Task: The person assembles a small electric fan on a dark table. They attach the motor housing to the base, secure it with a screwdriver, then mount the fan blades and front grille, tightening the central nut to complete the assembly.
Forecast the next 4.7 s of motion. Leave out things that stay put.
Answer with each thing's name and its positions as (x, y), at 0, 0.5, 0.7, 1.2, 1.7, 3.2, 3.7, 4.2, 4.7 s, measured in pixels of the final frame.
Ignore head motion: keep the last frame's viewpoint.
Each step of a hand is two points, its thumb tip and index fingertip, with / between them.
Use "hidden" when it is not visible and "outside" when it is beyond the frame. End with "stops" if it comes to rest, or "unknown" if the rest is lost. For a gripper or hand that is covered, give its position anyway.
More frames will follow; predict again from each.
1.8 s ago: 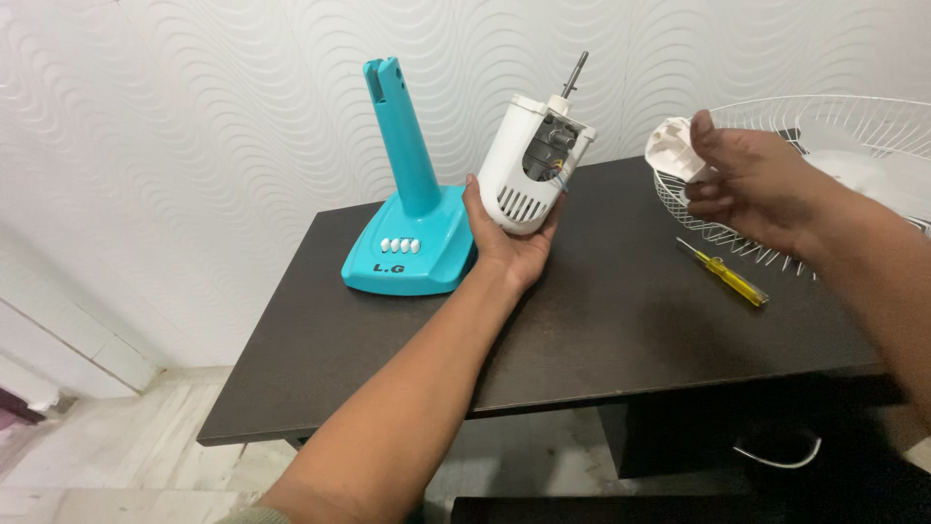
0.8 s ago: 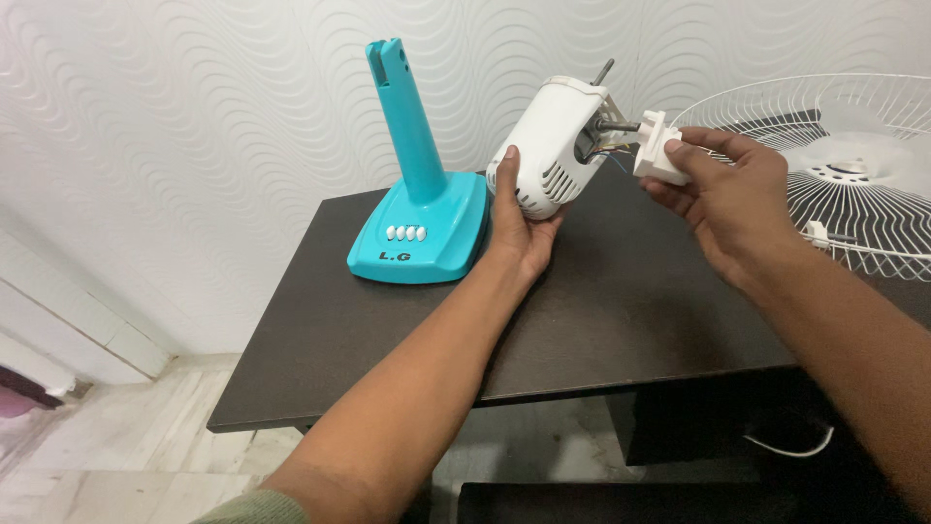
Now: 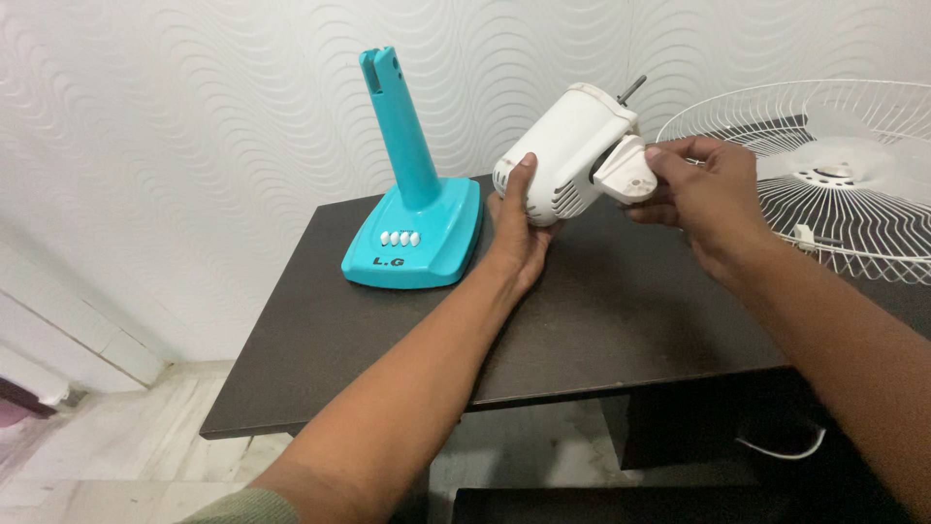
white fan motor housing: (564, 154) (549, 144) (535, 173) (535, 193) (540, 209) (547, 273) (544, 274) (545, 274) (462, 256)
white plastic neck bracket: (627, 170) (612, 140) (616, 158) (614, 168) hidden (554, 198) (551, 199) (551, 200) (462, 157)
teal fan base stand: (416, 194) (416, 194) (416, 194) (416, 194) (416, 194) (389, 186) (417, 186) (452, 194) (433, 115)
left hand: (527, 157)/(524, 166) (488, 157)/(524, 150) (493, 186)/(507, 176) (552, 255)/(496, 243) (401, 165)/(333, 134) (442, 141)/(403, 109) (400, 123)/(339, 133) (453, 140)/(392, 160) (380, 252)/(433, 239)
right hand: (652, 149)/(643, 155) (667, 127)/(641, 108) (609, 171)/(590, 138) (571, 153)/(540, 164) (576, 168)/(541, 182) (552, 209)/(505, 217) (551, 209)/(515, 227) (554, 209)/(519, 225) (443, 208)/(443, 187)

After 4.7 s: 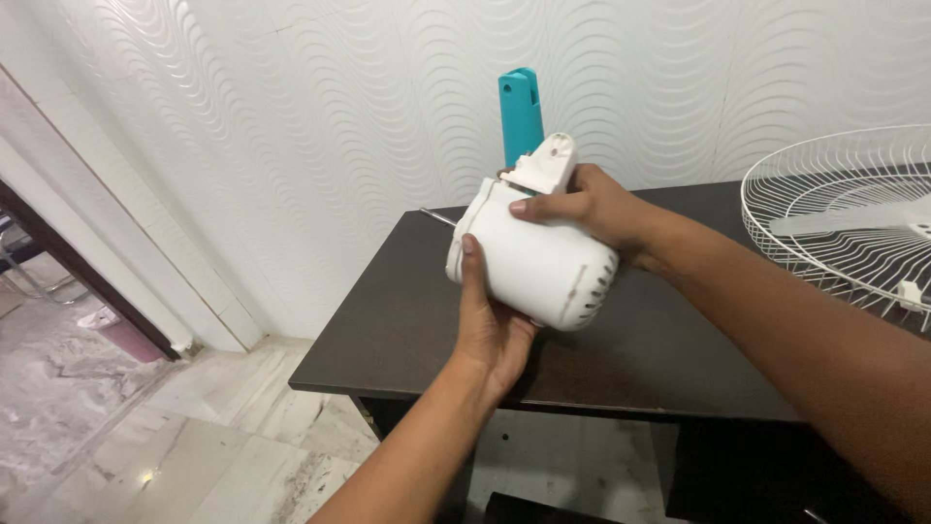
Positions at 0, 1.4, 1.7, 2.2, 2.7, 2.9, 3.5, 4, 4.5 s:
white fan motor housing: (532, 255) (408, 264) (417, 270) (427, 264) (433, 264) (433, 273) (427, 286) stops
white plastic neck bracket: (544, 164) (459, 223) (470, 235) (501, 257) (497, 255) (500, 254) (493, 243) (474, 226) (480, 241)
teal fan base stand: (522, 124) (595, 174) (612, 191) (601, 215) (598, 236) (598, 231) (644, 202) (649, 192) (642, 183)
left hand: (460, 241)/(505, 239) (373, 208)/(413, 234) (389, 215)/(421, 240) (420, 209)/(436, 244) (431, 211)/(384, 217) (491, 230)/(471, 182) (479, 262)/(470, 230) (466, 249)/(464, 222) (478, 265)/(475, 233)
right hand: (521, 208)/(522, 191) (539, 176)/(517, 149) (571, 180)/(536, 193) (529, 123)/(536, 140) (528, 146)/(584, 77) (527, 148)/(573, 73) (535, 214)/(498, 160) (554, 242)/(509, 197) (543, 267)/(505, 236)

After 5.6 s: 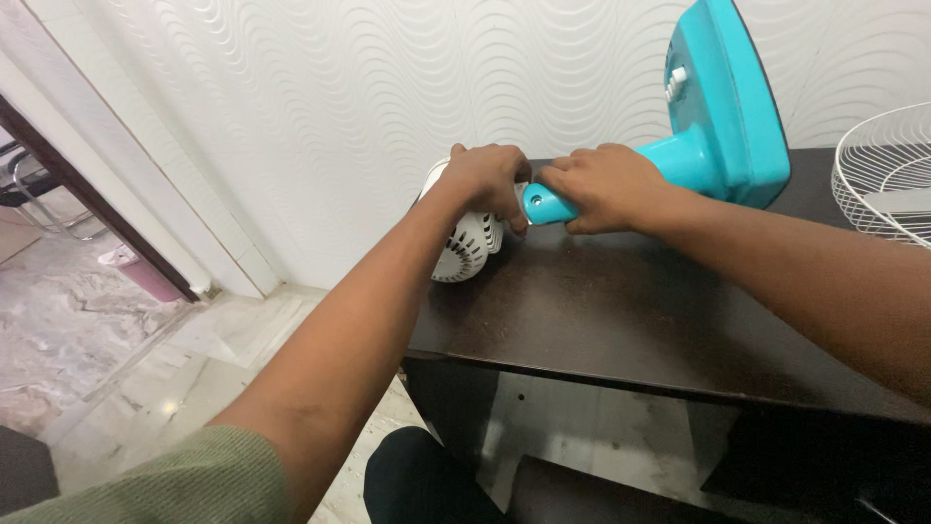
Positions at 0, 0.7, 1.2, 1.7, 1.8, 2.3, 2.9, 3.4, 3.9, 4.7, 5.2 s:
white fan motor housing: (464, 236) (467, 239) (468, 240) (465, 234) (465, 234) (467, 238) (465, 237) (464, 238) (466, 236) (471, 234) (476, 214)
teal fan base stand: (689, 157) (693, 162) (713, 118) (678, 156) stops
small metal bolt: hidden hidden hidden hidden hidden (923, 191) (542, 189) (531, 200) (532, 200) (541, 188) (541, 188)
left hand: (516, 238)/(520, 190) (518, 237)/(521, 191) (523, 239)/(522, 187) (515, 234)/(517, 182) (516, 234)/(516, 181) (514, 235)/(515, 189) (514, 237)/(514, 189) (515, 236)/(515, 194) (515, 236)/(513, 185) (515, 230)/(521, 188) (685, 206)/(685, 159)
right hand: (575, 226)/(558, 193) (576, 232)/(557, 192) (600, 209)/(598, 155) outside outside (922, 208)/outside (547, 184)/(545, 168) (532, 208)/(514, 187) (541, 212)/(541, 203) outside (884, 354)/(900, 333)

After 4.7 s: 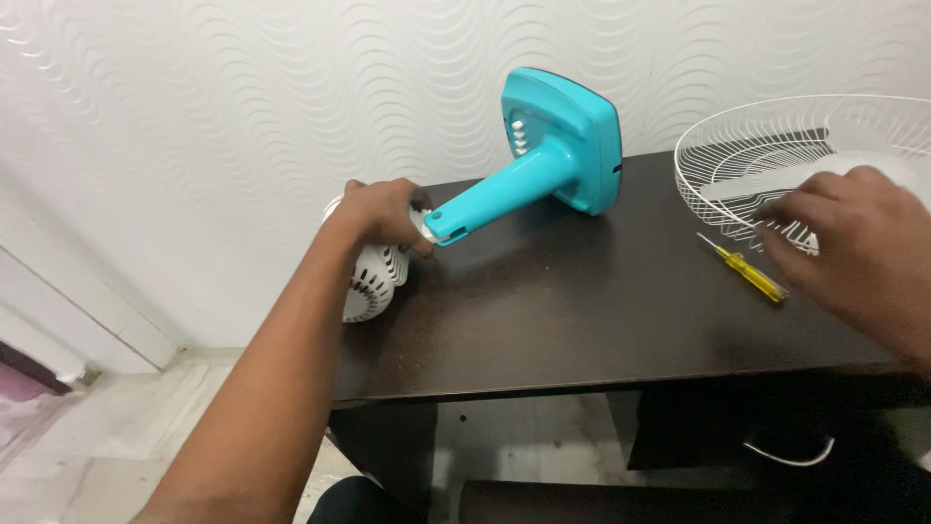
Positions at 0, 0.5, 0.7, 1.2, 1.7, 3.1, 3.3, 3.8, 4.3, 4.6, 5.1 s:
white fan motor housing: (374, 275) (374, 255) (374, 255) (384, 252) (387, 261) (377, 281) stops
white plastic neck bracket: (419, 223) (432, 228) (432, 228) (423, 228) (432, 225) (403, 209) stops
teal fan base stand: (541, 169) (541, 169) (541, 169) (541, 169) (555, 168) (518, 125) (526, 128) (533, 126) stops
yellow screwdriver: (746, 269) (735, 273) (692, 276) (678, 280) stops
small metal nut: hidden (741, 261) (741, 261) hidden hidden (436, 203) (426, 200) (426, 195) stops
left hand: (421, 262)/(423, 219) (564, 221)/(558, 179) (664, 294)/(686, 246) (417, 273)/(403, 204) (418, 279)/(370, 219) (420, 164)/(410, 182) (418, 162)/(409, 185) (418, 158)/(412, 186) stops
right hand: (769, 244)/(776, 225) (744, 323)/(753, 302) (701, 319)/(700, 285) (729, 284)/(713, 276) (709, 278)/(704, 258) (442, 212)/(445, 205) (433, 207)/(433, 198) (433, 196)/(433, 188) (425, 191)/(427, 193) (426, 195)/(431, 196) (431, 195)/(432, 200)

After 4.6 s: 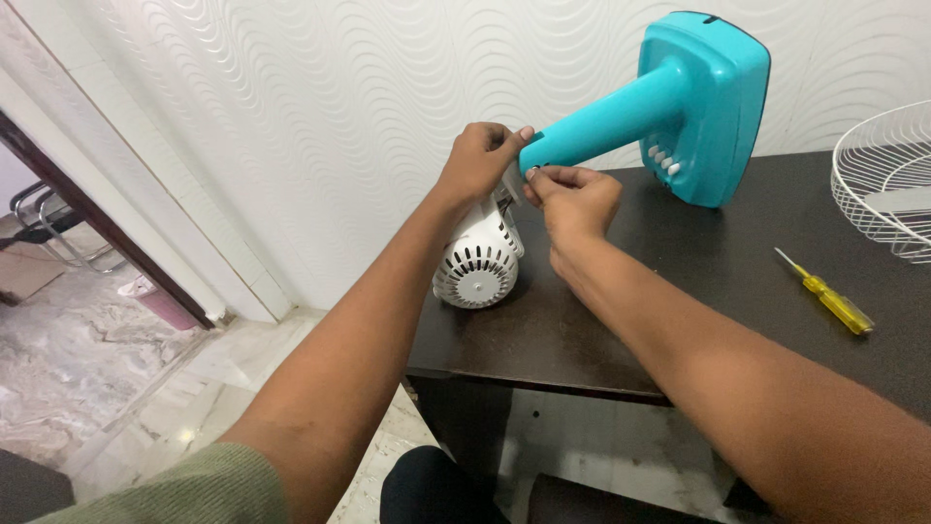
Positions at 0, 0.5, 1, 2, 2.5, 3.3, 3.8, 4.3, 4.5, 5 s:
right hand: (530, 171)/(535, 173) (535, 172)/(535, 178) (531, 173)/(540, 168) (525, 165)/(525, 188) (537, 190)/(552, 188) (550, 192)/(540, 172) (552, 192)/(545, 169) (552, 198)/(547, 171) (555, 202)/(548, 170) (552, 203)/(540, 167)

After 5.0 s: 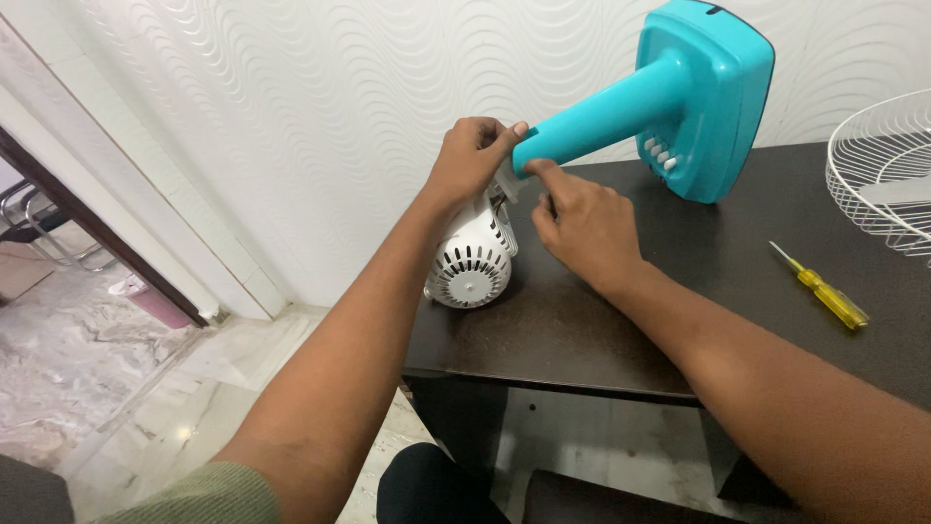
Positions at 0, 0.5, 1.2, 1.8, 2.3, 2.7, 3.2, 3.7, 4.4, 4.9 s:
white fan motor housing: (471, 255) (469, 254) (469, 255) (470, 255) (472, 255) (474, 255) (469, 254) (449, 259) (467, 258) (467, 260)
white plastic neck bracket: (506, 180) (505, 180) (504, 181) (506, 180) (507, 181) (507, 180) (504, 180) (500, 203) (522, 207) (524, 219)
teal fan base stand: (660, 92) (655, 92) (656, 91) (656, 94) (659, 92) (658, 91) (653, 92) (683, 121) (719, 190) (715, 180)
yellow screwdriver: (822, 287) (822, 287) (822, 287) (822, 287) (822, 287) (822, 287) (822, 287) (822, 287) (677, 112) (556, 143)
left hand: (523, 127)/(511, 155) (523, 127)/(509, 156) (522, 130)/(508, 161) (522, 129)/(509, 156) (524, 127)/(512, 156) (524, 127)/(512, 153) (521, 129)/(509, 153) (530, 167)/(509, 175) (552, 249)/(555, 175) (544, 183)/(547, 164)
right hand: (542, 201)/(530, 165) (534, 204)/(535, 174) (537, 196)/(528, 167) (525, 201)/(534, 177) (531, 198)/(523, 166) (542, 192)/(530, 168) (514, 216)/(514, 199) (773, 271)/(805, 248) (704, 120)/(689, 94) (567, 132)/(554, 113)

